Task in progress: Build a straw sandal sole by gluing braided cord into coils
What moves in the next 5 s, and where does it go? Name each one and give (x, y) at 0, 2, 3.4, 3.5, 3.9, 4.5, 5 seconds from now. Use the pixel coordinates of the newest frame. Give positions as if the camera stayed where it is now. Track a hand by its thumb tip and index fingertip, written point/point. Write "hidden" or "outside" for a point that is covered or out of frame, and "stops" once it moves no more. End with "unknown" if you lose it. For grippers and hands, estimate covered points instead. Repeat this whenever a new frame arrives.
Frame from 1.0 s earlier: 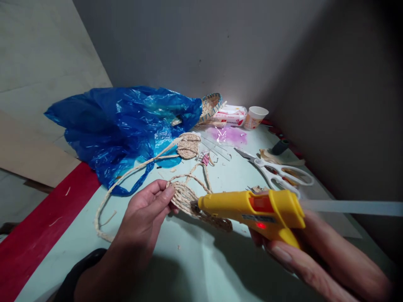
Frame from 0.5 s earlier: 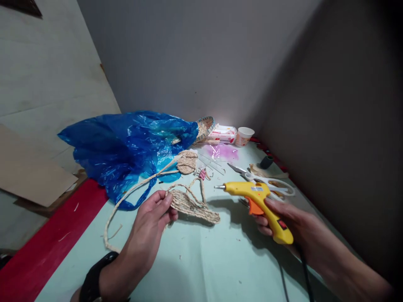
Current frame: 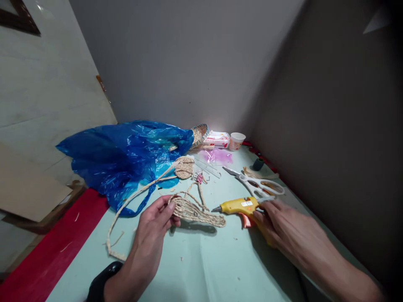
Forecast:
coiled braided straw sole: (196, 213) (193, 229) (197, 226) (198, 224) (196, 224) (194, 225) (195, 230)
left hand: (181, 200)/(181, 200) (194, 211)/(193, 213) (198, 218)/(195, 228) (198, 216)/(198, 225) (198, 217)/(199, 217) (202, 219)/(193, 208) (192, 211)/(196, 212)
right hand: (251, 211)/(259, 221) (206, 227)/(203, 232) (208, 230)/(202, 229) (207, 229)/(202, 228) (207, 228)/(203, 227) (209, 229)/(201, 228) (206, 239)/(199, 231)

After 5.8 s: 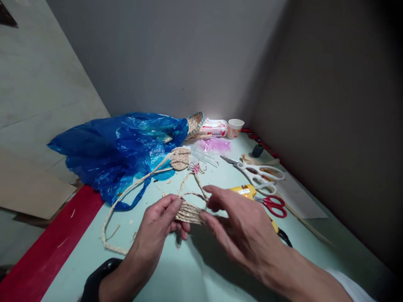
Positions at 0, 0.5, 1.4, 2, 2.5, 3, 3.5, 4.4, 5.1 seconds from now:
coiled braided straw sole: (191, 214) (191, 220) (192, 219) (195, 239) (186, 215) (174, 210) (184, 230) (179, 236) (178, 231)
left hand: (185, 199)/(187, 208) (196, 207)/(191, 217) (192, 206)/(190, 212) (190, 205)/(189, 217) (190, 202)/(192, 201) (173, 192)/(182, 196) (193, 201)/(194, 200) (186, 197)/(183, 202) (180, 194)/(177, 195)
right hand: (205, 213)/(204, 194) (197, 216)/(198, 222) (196, 219)/(195, 217) (191, 221)/(198, 226) (193, 178)/(191, 187) (175, 176)/(172, 171) (202, 191)/(197, 200) (192, 212)/(190, 214) (186, 212)/(186, 218)

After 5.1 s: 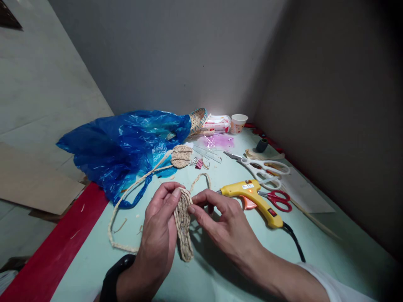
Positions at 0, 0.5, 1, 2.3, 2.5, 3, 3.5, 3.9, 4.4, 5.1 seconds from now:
coiled braided straw sole: (183, 224) (196, 230) (189, 210) (196, 195) (197, 192) (197, 197) (196, 199) (195, 200) (195, 200) (193, 191)
left hand: (185, 188)/(182, 189) (193, 192)/(191, 194) (175, 178)/(177, 180) (199, 201)/(196, 207) (199, 199)/(196, 203) (204, 207)/(197, 207) (197, 196)/(195, 200) (200, 200)/(198, 199) (199, 198)/(201, 193) (204, 206)/(198, 199)
right hand: (190, 205)/(191, 212) (194, 200)/(193, 209) (192, 214)/(197, 222) (201, 198)/(202, 207) (200, 195)/(200, 204) (201, 200)/(202, 208) (198, 199)/(200, 210) (196, 202)/(204, 213) (196, 200)/(202, 210) (201, 202)/(209, 207)

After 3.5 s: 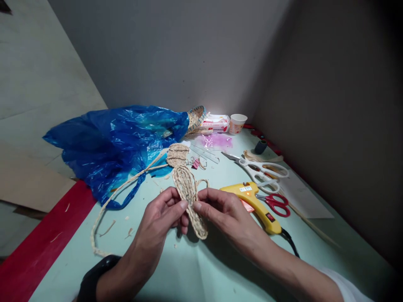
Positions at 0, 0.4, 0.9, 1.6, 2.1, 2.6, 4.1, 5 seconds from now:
coiled braided straw sole: (190, 201) (190, 203) (189, 203) (187, 193) (179, 208) (196, 228) (185, 209) (189, 203)
left hand: (192, 198)/(190, 203) (195, 204)/(192, 202) (193, 202)/(196, 195) (199, 210)/(193, 201) (175, 185)/(176, 181) (187, 200)/(183, 188) (177, 190)/(178, 190) (185, 193)/(183, 195)
right hand: (193, 202)/(194, 214) (190, 205)/(198, 218) (190, 204)/(197, 214) (195, 206)/(204, 211) (194, 216)/(197, 225) (205, 201)/(190, 197) (196, 210)/(186, 210) (203, 203)/(194, 208)

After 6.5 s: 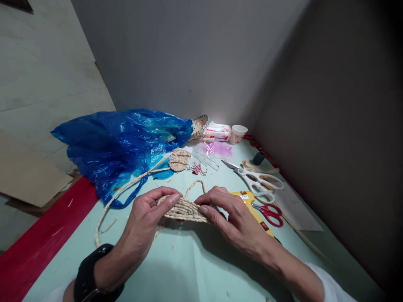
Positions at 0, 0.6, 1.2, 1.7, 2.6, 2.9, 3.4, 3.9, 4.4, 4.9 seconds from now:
coiled braided straw sole: (188, 211) (188, 207) (178, 202) (176, 199) (150, 148) (168, 115) (202, 122) (187, 114) (193, 115) (198, 125)
left hand: (182, 195)/(180, 197) (177, 185)/(178, 187) (193, 203)/(191, 204) (189, 198)/(183, 205) (158, 142)/(150, 149) (195, 111)/(181, 121) (236, 120)/(222, 129) (216, 106)/(201, 116) (215, 109)/(206, 118) (225, 117)/(224, 121)
right hand: (201, 207)/(195, 211) (202, 207)/(191, 204) (198, 211)/(185, 205) (201, 207)/(186, 203) (227, 170)/(209, 166) (226, 161)/(217, 157) (236, 144)/(219, 151) (230, 144)/(218, 147) (226, 134)/(216, 156) (242, 124)/(225, 141)

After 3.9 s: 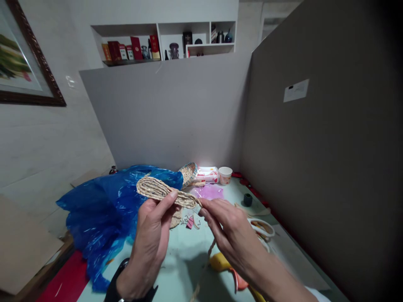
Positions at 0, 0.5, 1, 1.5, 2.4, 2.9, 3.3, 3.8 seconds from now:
coiled braided straw sole: (166, 193) (168, 196) (172, 205) (198, 220) (193, 219) (192, 214) (190, 217) (202, 242)
left hand: (182, 190)/(175, 193) (182, 192)/(179, 195) (189, 197)/(190, 199) (193, 201)/(200, 208) (200, 202)/(202, 208) (198, 202)/(198, 207) (199, 202)/(196, 207) (219, 223)/(211, 230)
right hand: (202, 211)/(195, 212) (193, 209)/(190, 226) (203, 199)/(195, 211) (219, 200)/(220, 215) (205, 204)/(195, 209) (211, 224)/(197, 199) (211, 228)/(197, 209) (208, 201)/(204, 203)

